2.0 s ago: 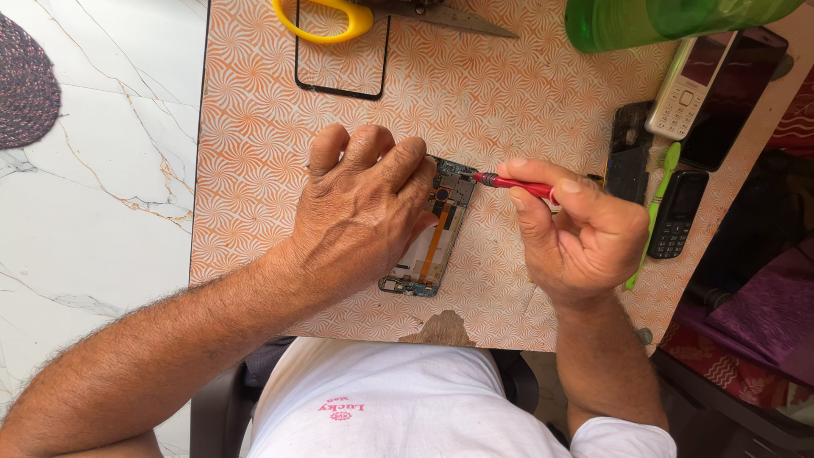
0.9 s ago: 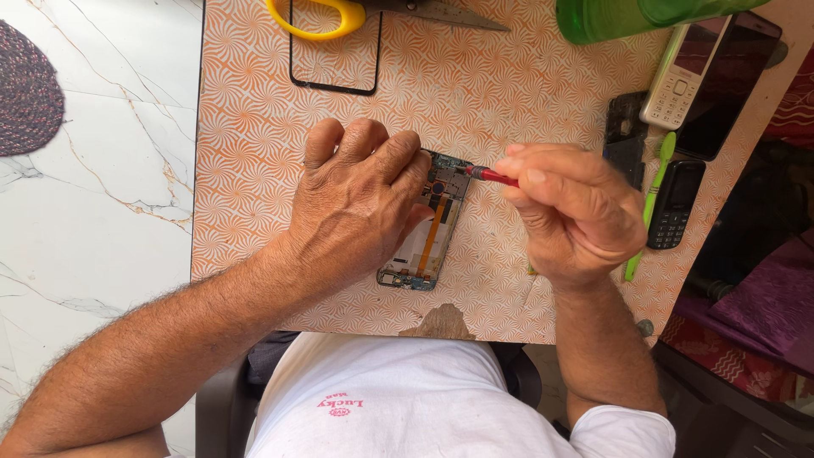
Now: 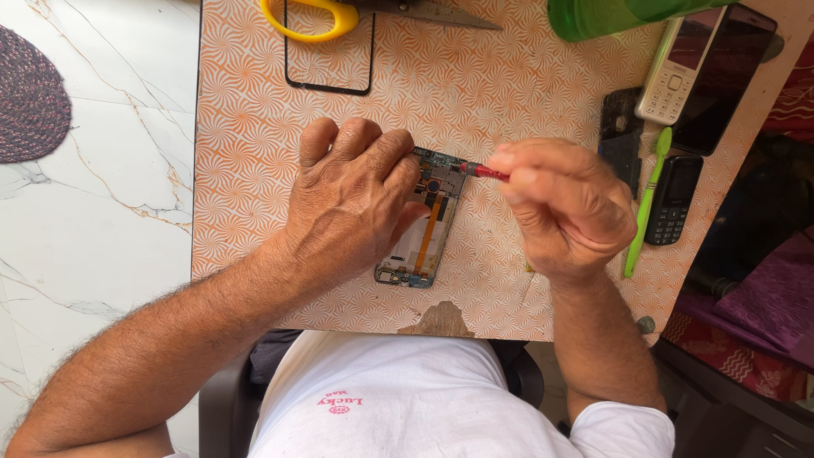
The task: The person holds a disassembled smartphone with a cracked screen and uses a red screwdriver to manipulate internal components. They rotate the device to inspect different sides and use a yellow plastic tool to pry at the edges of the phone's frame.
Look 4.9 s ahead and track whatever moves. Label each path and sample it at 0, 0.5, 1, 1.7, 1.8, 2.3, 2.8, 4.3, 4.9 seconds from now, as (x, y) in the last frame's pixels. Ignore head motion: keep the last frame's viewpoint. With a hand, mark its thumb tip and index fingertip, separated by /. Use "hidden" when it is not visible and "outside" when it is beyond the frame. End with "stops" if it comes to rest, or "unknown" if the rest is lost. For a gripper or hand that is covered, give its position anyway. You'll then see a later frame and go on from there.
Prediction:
red screwdriver: (509, 176) (509, 176) (508, 173) (505, 175) (506, 178) (508, 172) (521, 167) (537, 192) (498, 178)
left hand: (418, 216)/(413, 168) (417, 216)/(413, 169) (417, 215)/(414, 169) (417, 216)/(411, 169) (416, 216)/(411, 171) (417, 215)/(412, 167) (420, 212)/(424, 164) (435, 267)/(397, 194) (394, 287)/(396, 257)
right hand: (497, 191)/(513, 179) (499, 189)/(516, 173) (498, 190)/(514, 179) (490, 187)/(510, 170) (491, 186)/(511, 172) (492, 184)/(516, 164) (521, 179)/(549, 157) (524, 204)/(528, 176) (460, 196)/(476, 156)

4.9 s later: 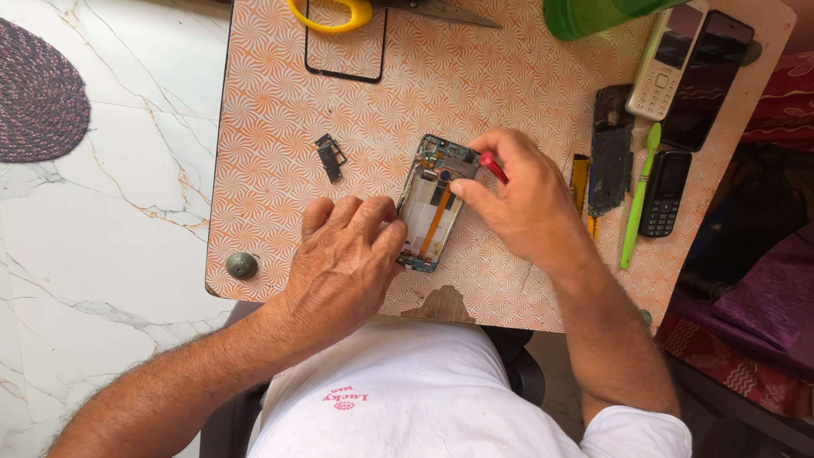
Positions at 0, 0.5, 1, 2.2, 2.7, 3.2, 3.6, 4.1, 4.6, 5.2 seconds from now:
disassembled smartphone: (434, 204) (442, 223) (435, 221) (425, 225) (426, 222) (423, 213) (416, 206) (419, 206) (420, 214) (419, 216)
red screwdriver: (493, 168) (535, 193) (539, 200) (537, 179) (542, 165) (528, 125) (524, 115) (538, 115) stops
yellow utility knife: (591, 225) (591, 225) (591, 225) (591, 225) (591, 225) (591, 225) (591, 225) (591, 225) (595, 228) (663, 228)
left hand: (397, 269)/(399, 238) (422, 224)/(419, 165) (422, 214)/(439, 194) (418, 206)/(438, 186) (418, 206)/(435, 184) (419, 212)/(424, 168) (420, 209)/(419, 170) (420, 211)/(419, 172) (423, 216)/(424, 174) (416, 216)/(422, 175)
right hand: (458, 186)/(473, 148) (484, 208)/(498, 165) (489, 214)/(479, 164) (540, 174)/(514, 162) (539, 167)/(527, 155) (516, 100)/(542, 74) (507, 92)/(531, 71) (683, 199)/(693, 186) (595, 232)/(614, 229) (629, 278)/(631, 252)

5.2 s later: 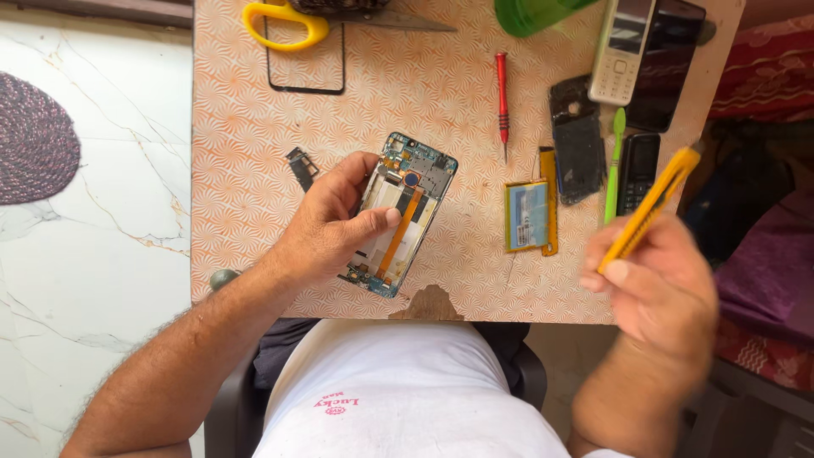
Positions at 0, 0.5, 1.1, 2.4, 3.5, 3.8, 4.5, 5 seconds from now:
disassembled smartphone: (399, 215) (384, 176) (415, 216) (413, 223) (416, 223) (417, 223) (418, 224) (417, 233)
yellow utility knife: (649, 209) (529, 194) (519, 219) (537, 237) (529, 205) (530, 202) (524, 207) (525, 213)
left hand: (396, 216)/(400, 173) (374, 183)/(375, 134) (405, 220)/(417, 182) (415, 219)/(425, 187) (419, 218)/(423, 190) (419, 217)/(422, 192) (421, 223)/(418, 200) (421, 230)/(416, 210)
right hand: (616, 264)/(617, 237) (544, 216)/(519, 200) (524, 225)/(506, 216) (506, 219)/(514, 204) (529, 208)/(520, 193) (532, 204)/(520, 194) (532, 212)/(520, 195) (531, 222)/(520, 202)

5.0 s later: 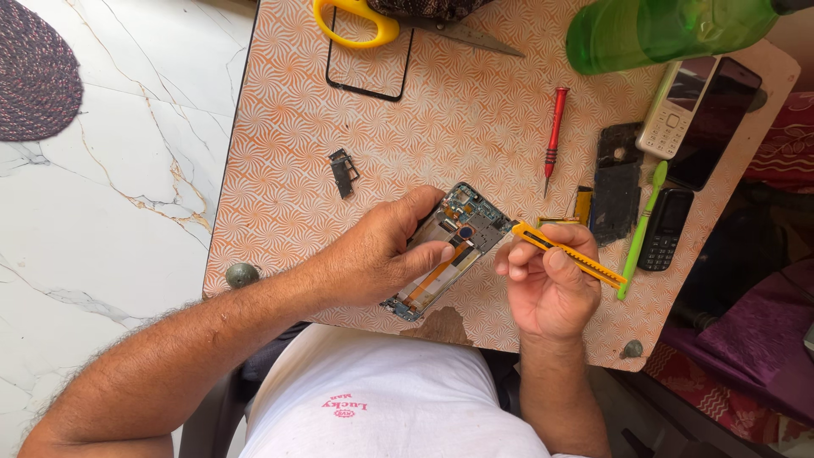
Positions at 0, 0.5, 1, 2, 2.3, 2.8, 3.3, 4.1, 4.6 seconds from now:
disassembled smartphone: (445, 252) (446, 253) (436, 232) (438, 251) (440, 259) (443, 261) (444, 258) (441, 258) (441, 223)
red screwdriver: (553, 139) (553, 139) (553, 139) (582, 183) (555, 220) (551, 213) (534, 220) (551, 213) (562, 198)
yellow utility knife: (567, 253) (572, 257) (606, 295) (537, 298) stops
left hand: (451, 251)/(446, 228) (454, 250)/(444, 231) (424, 236)/(436, 191) (439, 229)/(456, 213) (444, 237)/(463, 229) (443, 242)/(458, 229) (445, 240)/(450, 228) (445, 240)/(446, 233) (438, 220)/(427, 197)
right hand: (557, 258)/(548, 236) (564, 259)/(556, 234) (587, 276)/(581, 267) (568, 181)/(575, 179) (553, 227)/(613, 208) (545, 215)/(627, 198) (527, 227)/(602, 214) (544, 219)/(617, 206) (554, 205)/(629, 191)

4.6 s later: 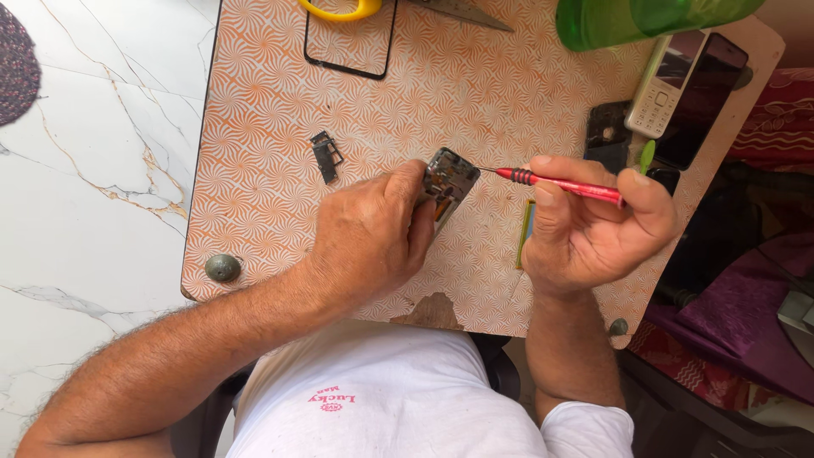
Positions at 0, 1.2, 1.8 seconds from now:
red screwdriver: (555, 183) (510, 160) (497, 165)
left hand: (427, 207)/(416, 183) (419, 215)/(399, 211) (421, 213)/(403, 206)
right hand: (548, 190)/(625, 177) (493, 165)/(547, 146) (488, 176)/(508, 160)

